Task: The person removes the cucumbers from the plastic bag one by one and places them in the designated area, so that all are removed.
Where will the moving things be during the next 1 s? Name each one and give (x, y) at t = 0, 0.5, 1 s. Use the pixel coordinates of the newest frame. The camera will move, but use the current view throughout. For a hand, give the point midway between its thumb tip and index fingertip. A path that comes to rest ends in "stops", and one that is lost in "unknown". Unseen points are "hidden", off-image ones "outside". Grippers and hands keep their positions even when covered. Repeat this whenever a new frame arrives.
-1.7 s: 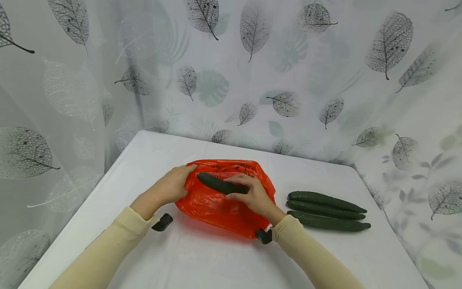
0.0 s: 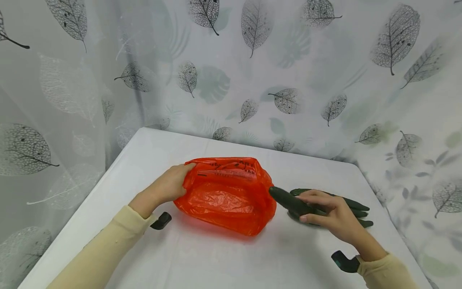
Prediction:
dark green cucumber: (302, 209) (314, 228) (326, 235)
right hand: (302, 209) (314, 230) (323, 238)

